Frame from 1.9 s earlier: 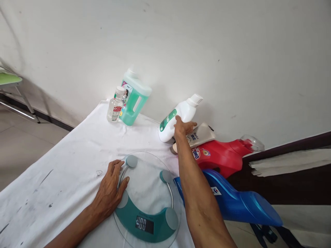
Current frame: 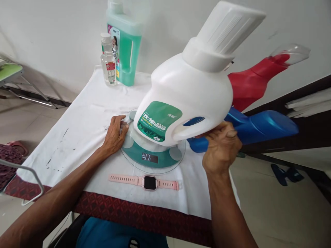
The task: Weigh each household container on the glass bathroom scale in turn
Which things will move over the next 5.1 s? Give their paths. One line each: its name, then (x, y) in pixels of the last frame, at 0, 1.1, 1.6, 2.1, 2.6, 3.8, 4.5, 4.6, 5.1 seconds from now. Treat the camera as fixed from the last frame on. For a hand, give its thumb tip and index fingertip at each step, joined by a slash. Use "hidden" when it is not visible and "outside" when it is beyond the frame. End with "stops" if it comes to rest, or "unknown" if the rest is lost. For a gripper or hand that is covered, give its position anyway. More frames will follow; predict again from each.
white detergent jug with green label: (186, 96) (190, 95) (186, 103) (139, 46) (113, 64) (110, 62) stops
blue plastic bottle: (246, 129) (246, 129) (246, 129) (246, 129) (246, 129) (253, 123) (180, 116) (184, 115) (184, 115)
right hand: (229, 124)/(204, 132) (208, 143)/(196, 148) (213, 94)/(200, 119) outside/(150, 36) (134, 41)/(126, 62) (234, 118)/(258, 114) (183, 129)/(184, 114) (213, 134)/(194, 125) (203, 132)/(191, 137)

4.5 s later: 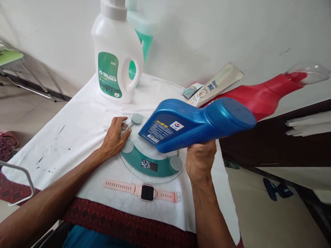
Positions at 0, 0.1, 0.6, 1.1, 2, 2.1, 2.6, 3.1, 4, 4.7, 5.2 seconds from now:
blue plastic bottle: (189, 126) (194, 125) (194, 125) (194, 125) (185, 120) (189, 108) (153, 71) (150, 71) stops
red OMO detergent jug: (256, 99) (256, 99) (256, 99) (256, 99) (256, 99) (256, 99) (256, 99) (256, 99) (248, 117) (239, 107) (201, 119)
right hand: (193, 141)/(192, 123) (224, 149)/(201, 136) (208, 144)/(193, 146) (201, 143)/(193, 148) (174, 117)/(194, 105) (183, 100)/(204, 88) (146, 64)/(158, 60) (152, 76)/(162, 74) (250, 114)/(242, 129) outside/(246, 141) (265, 121)/(207, 135)

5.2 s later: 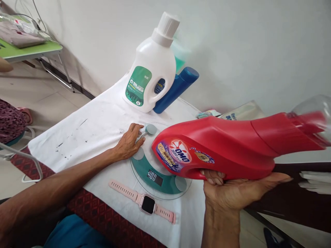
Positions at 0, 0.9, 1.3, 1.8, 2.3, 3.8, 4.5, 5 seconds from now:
red OMO detergent jug: (222, 147) (225, 146) (225, 146) (225, 146) (225, 146) (134, 87) (132, 82) (132, 82)
beige Rejoice conditioner tube: (241, 112) (241, 112) (241, 112) (241, 112) (241, 112) (241, 112) (233, 117) (236, 120)
left hand: (143, 138)/(145, 128) (144, 138)/(145, 128) (144, 138)/(145, 128) (144, 138)/(146, 129) (144, 138)/(146, 129) (146, 147)/(147, 130) stops
right hand: (294, 169)/(227, 164) (223, 168)/(209, 182) (216, 168)/(206, 182) (210, 169)/(203, 182) (253, 182)/(219, 167) (142, 84)/(144, 96) (218, 116)/(236, 122) (234, 118)/(232, 122)

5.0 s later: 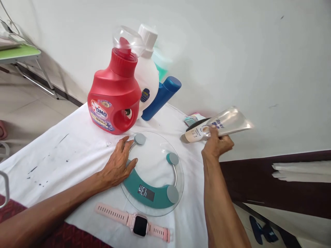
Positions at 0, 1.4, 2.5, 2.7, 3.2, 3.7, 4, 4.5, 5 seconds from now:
beige Rejoice conditioner tube: (218, 126) (194, 138) (189, 150) (188, 151) (191, 91) (179, 77) (181, 76) stops
dark green pump bottle: (197, 124) (197, 124) (197, 124) (197, 124) (197, 124) (197, 124) (197, 124) (207, 124) (200, 150)
right hand: (217, 125)/(215, 127) (215, 182)/(195, 183) (158, 165)/(165, 157) (161, 162)/(166, 157) (173, 98)/(177, 101) (163, 93)/(166, 95) (190, 105)/(210, 100) (214, 114)/(216, 117) (211, 133)/(203, 137)

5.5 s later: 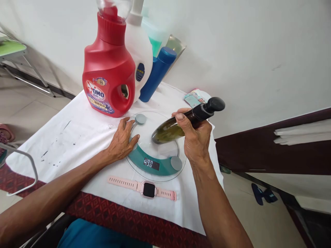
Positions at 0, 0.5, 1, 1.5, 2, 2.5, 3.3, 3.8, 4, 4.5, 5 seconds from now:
dark green pump bottle: (178, 126) (183, 123) (183, 123) (183, 123) (183, 123) (183, 123) (186, 115) (171, 78) (170, 78) (168, 80) (168, 80)
right hand: (178, 114)/(177, 113) (211, 143)/(195, 144) (204, 141)/(192, 144) (202, 141)/(191, 144) (200, 141)/(191, 145) (197, 141)/(190, 145) (175, 110)/(190, 102) (160, 73)/(173, 74) (162, 74)/(172, 73) (192, 99)/(214, 91) (192, 103)/(206, 100)

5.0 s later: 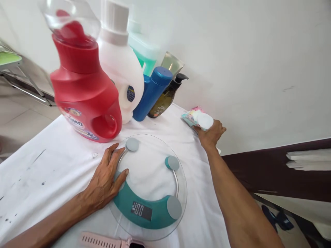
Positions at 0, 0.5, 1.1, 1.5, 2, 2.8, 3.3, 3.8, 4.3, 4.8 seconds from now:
red OMO detergent jug: (85, 95) (85, 95) (85, 95) (85, 95) (85, 95) (85, 95) (85, 95) (85, 95) (85, 95) (85, 106)
colorful wet wipes pack: (198, 120) (161, 170) (160, 171) (160, 171) (160, 171) (160, 171) (166, 161) (163, 121) (125, 140) (125, 140)
right hand: (192, 124)/(207, 121) (159, 179)/(176, 160) (207, 188)/(195, 185) (195, 183)/(191, 183) (191, 183)/(190, 182) (174, 200)/(191, 170) (165, 171)/(185, 158) (162, 130)/(175, 119) (133, 131)/(145, 118) (83, 108)/(108, 121)

